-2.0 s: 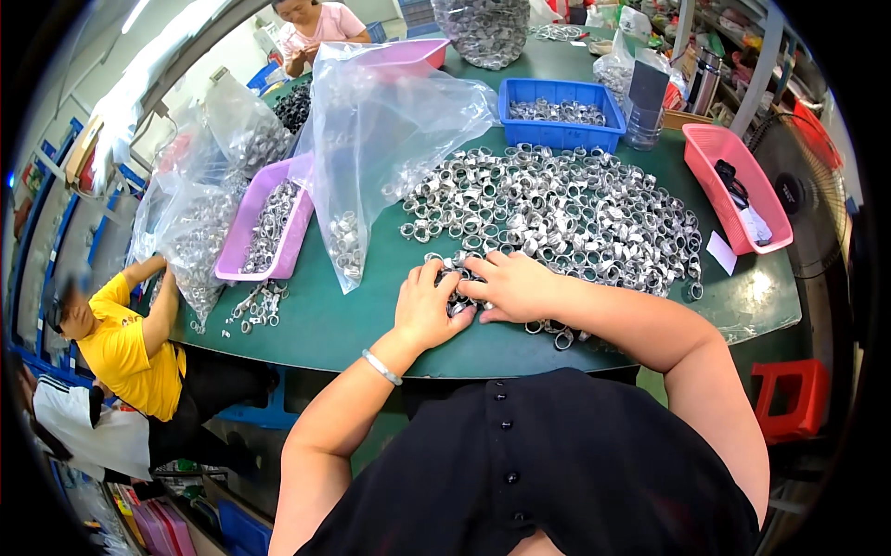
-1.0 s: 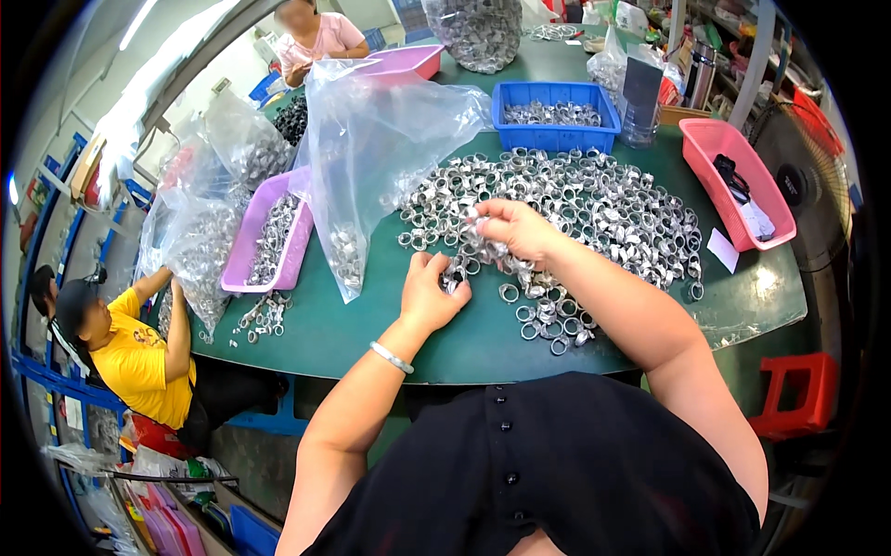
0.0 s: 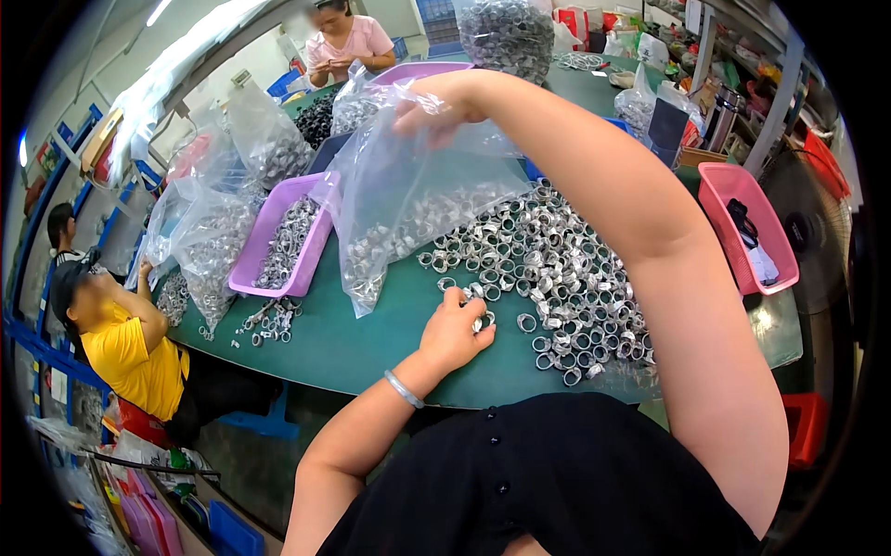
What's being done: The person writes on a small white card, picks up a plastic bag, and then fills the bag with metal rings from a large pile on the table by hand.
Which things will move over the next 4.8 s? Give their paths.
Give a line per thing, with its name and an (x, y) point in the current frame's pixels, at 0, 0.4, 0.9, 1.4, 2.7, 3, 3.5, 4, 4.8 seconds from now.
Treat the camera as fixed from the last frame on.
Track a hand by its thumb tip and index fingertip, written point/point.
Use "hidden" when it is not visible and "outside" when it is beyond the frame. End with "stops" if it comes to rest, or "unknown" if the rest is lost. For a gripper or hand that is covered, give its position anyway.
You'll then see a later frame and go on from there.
large clear plastic bag: (406, 192) (407, 191) (375, 219) (368, 228) (392, 213) (372, 205) (342, 198) (321, 195) (335, 197)
handful of metal rings: (476, 314) (456, 299) (342, 92) hidden hidden hidden hidden hidden hidden
left hand: (490, 329)/(480, 312) (474, 303)/(465, 297) (309, 51)/(365, 57) (427, 130)/(414, 139) (445, 267)/(456, 251) (434, 253)/(448, 220) (270, 196)/(277, 182) (248, 217)/(240, 218) (464, 238)/(424, 209)
right hand: (395, 132)/(397, 135) (507, 198)/(488, 182) (403, 180)/(391, 179) (429, 207)/(421, 203) (455, 164)/(451, 163) (415, 144)/(411, 150) (359, 99)/(368, 104) (350, 90)/(360, 89) (441, 226)/(425, 203)

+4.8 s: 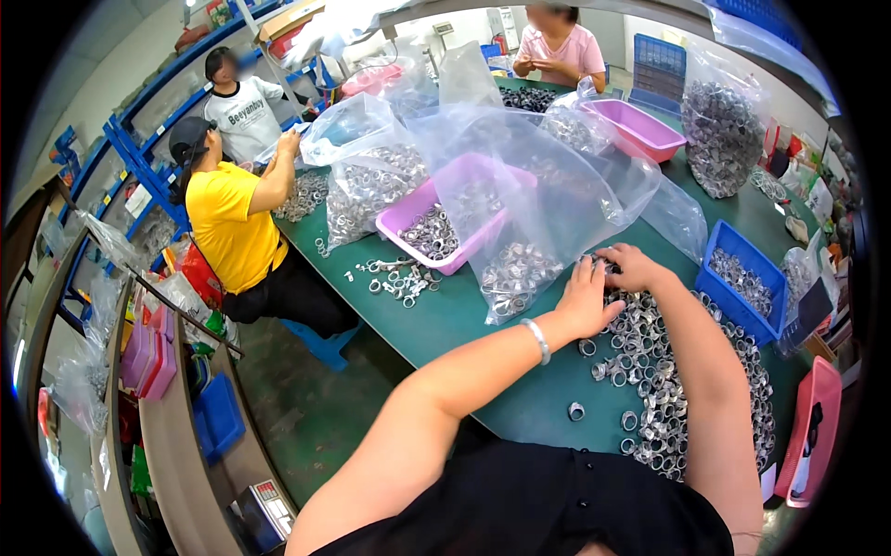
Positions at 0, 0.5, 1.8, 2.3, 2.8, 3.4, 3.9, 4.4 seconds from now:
large clear plastic bag: (529, 208) (529, 208) (529, 208) (529, 208) (529, 208) (556, 202) (521, 185) (528, 233)
handful of metal rings: hidden hidden hidden (638, 311) (659, 296) (681, 229) (514, 161) hidden
left hand: (623, 311)/(604, 263) (630, 348)/(622, 279) (611, 357)/(614, 326) (610, 358)/(614, 323) (625, 293)/(633, 261) (563, 242)/(564, 236) (557, 253)/(559, 243) (525, 200)/(536, 190)
right hand: (604, 283)/(600, 253) (632, 341)/(622, 295) (645, 350)/(632, 308) (641, 329)/(636, 302) (656, 312)/(657, 287) (688, 265)/(669, 222) (516, 188)/(501, 158) (546, 178)/(546, 163)

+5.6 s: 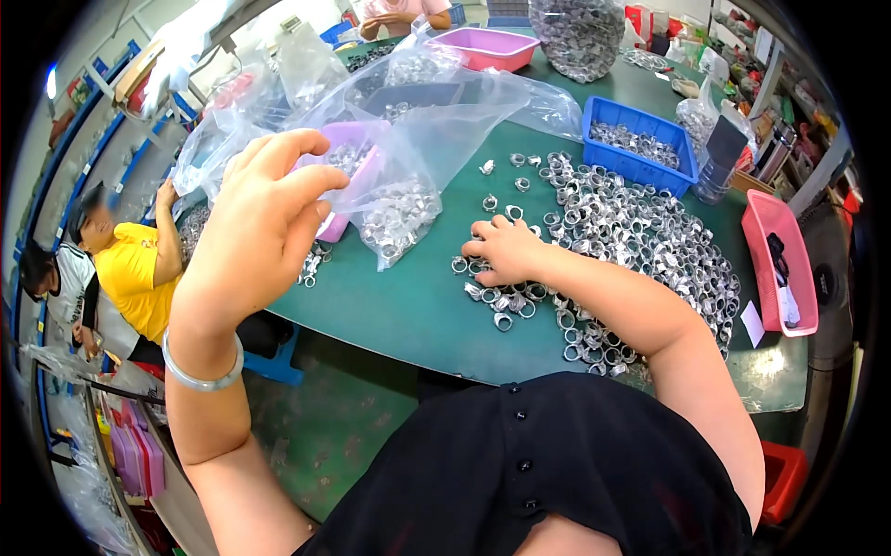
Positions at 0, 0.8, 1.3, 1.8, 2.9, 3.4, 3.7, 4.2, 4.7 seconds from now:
large clear plastic bag: (404, 160) (404, 160) (386, 155) (395, 156) (374, 157) (383, 155) (400, 156) stops
handful of metal rings: hidden (488, 236) (527, 178) (489, 62) hidden hidden hidden hidden hidden
left hand: (311, 212)/(332, 193) (484, 305)/(478, 268) (346, 100)/(341, 72) (348, 131)/(362, 83) (277, 66)/(273, 67) (290, 39)/(278, 23) (483, 321)/(503, 254) (538, 325)/(545, 257) (543, 314)/(547, 268)
right hand: (482, 283)/(467, 253) (494, 251)/(477, 231) (527, 199)/(510, 174) (486, 80)/(462, 46) (392, 145)/(378, 128) (552, 181)/(527, 117) (584, 317)/(566, 237) (586, 301)/(562, 249) (597, 283)/(570, 252)

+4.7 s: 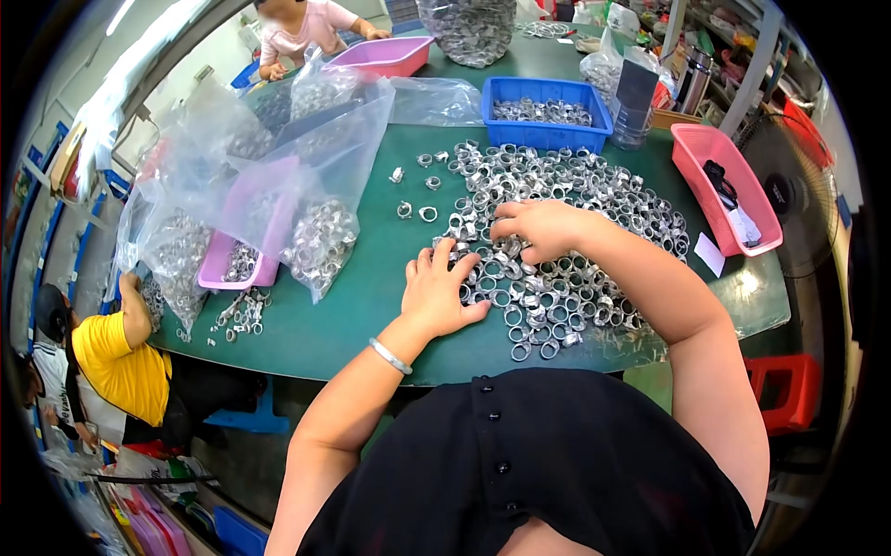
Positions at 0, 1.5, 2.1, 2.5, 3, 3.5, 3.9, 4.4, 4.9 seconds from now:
handful of metal rings: (512, 246) (516, 188) (254, 101) hidden hidden hidden hidden hidden hidden
left hand: (481, 305)/(472, 259) (489, 307)/(478, 262) (489, 307)/(480, 259) (490, 307)/(482, 262) (481, 301)/(474, 259) (471, 291)/(464, 258) (473, 287)/(465, 252) (466, 283)/(460, 256) (468, 281)/(458, 258)
right hand: (528, 259)/(492, 237) (525, 212)/(507, 179) (292, 125)/(248, 101) (295, 147)/(253, 131) (528, 340)/(484, 277) (513, 289)/(497, 263) (519, 310)/(488, 258) (505, 295)/(483, 267) (503, 287)/(487, 259)

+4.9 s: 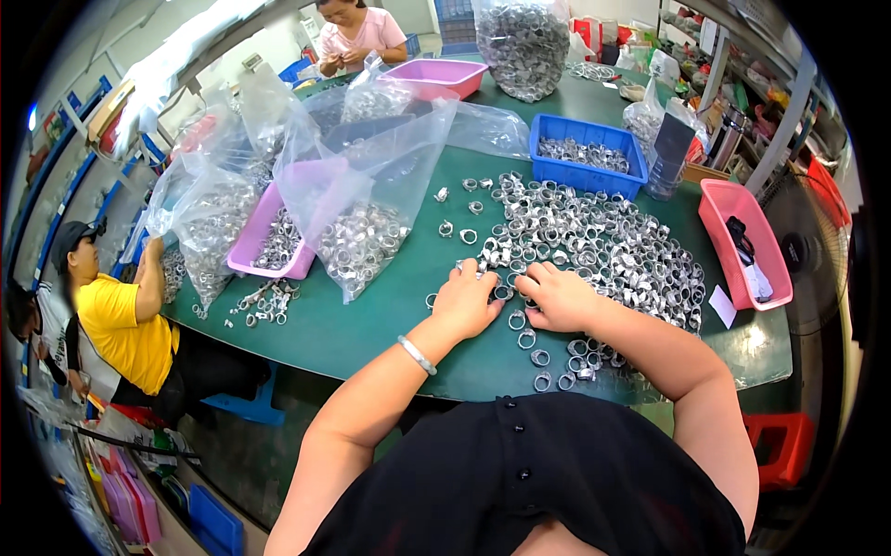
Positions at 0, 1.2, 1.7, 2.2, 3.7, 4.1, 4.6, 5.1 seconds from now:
large clear plastic bag: (362, 192) (362, 192) (370, 210) (393, 216) (409, 201) (388, 197) (347, 189) (384, 187)
handful of metal rings: (529, 293) (412, 56) (368, 134) hidden hidden hidden hidden hidden
handful of metal rings: hidden (493, 272) (493, 272) (499, 283) (427, 94) hidden hidden hidden
left hand: (499, 305)/(493, 282) (511, 302)/(502, 282) (506, 297)/(494, 279) (511, 306)/(498, 289) (425, 48)/(437, 74) (363, 159)/(333, 149) (270, 146)/(262, 151) (302, 153)/(315, 115)
right hand: (531, 315)/(521, 286) (422, 5)/(418, 14) (342, 145)/(360, 115) (391, 163)/(385, 152) (422, 142)/(428, 154) (399, 123)/(405, 134) (390, 89)/(391, 95) (513, 210)/(509, 173)

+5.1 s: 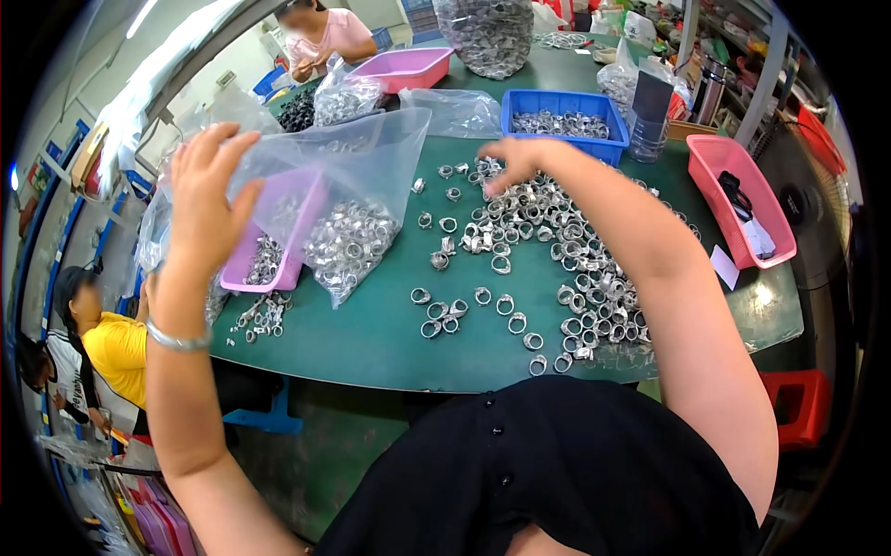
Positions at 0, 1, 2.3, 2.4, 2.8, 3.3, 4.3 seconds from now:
large clear plastic bag: (337, 197) (318, 196) (326, 202) (328, 206) (323, 225) (309, 231) (309, 231)
handful of metal rings: hidden hidden (506, 149) (478, 109) (279, 167) hidden hidden
left hand: (253, 179)/(258, 141) (282, 237)/(285, 237) (298, 241)/(308, 235) (301, 243)/(313, 238) (298, 235)/(311, 229) (377, 379)/(375, 350) (399, 319)/(393, 289)
right hand: (481, 195)/(473, 158) (516, 262)/(484, 223) (506, 164)/(488, 149) (475, 129)/(455, 113) (282, 180)/(256, 156) (418, 160)/(406, 147) (493, 274)/(480, 237)

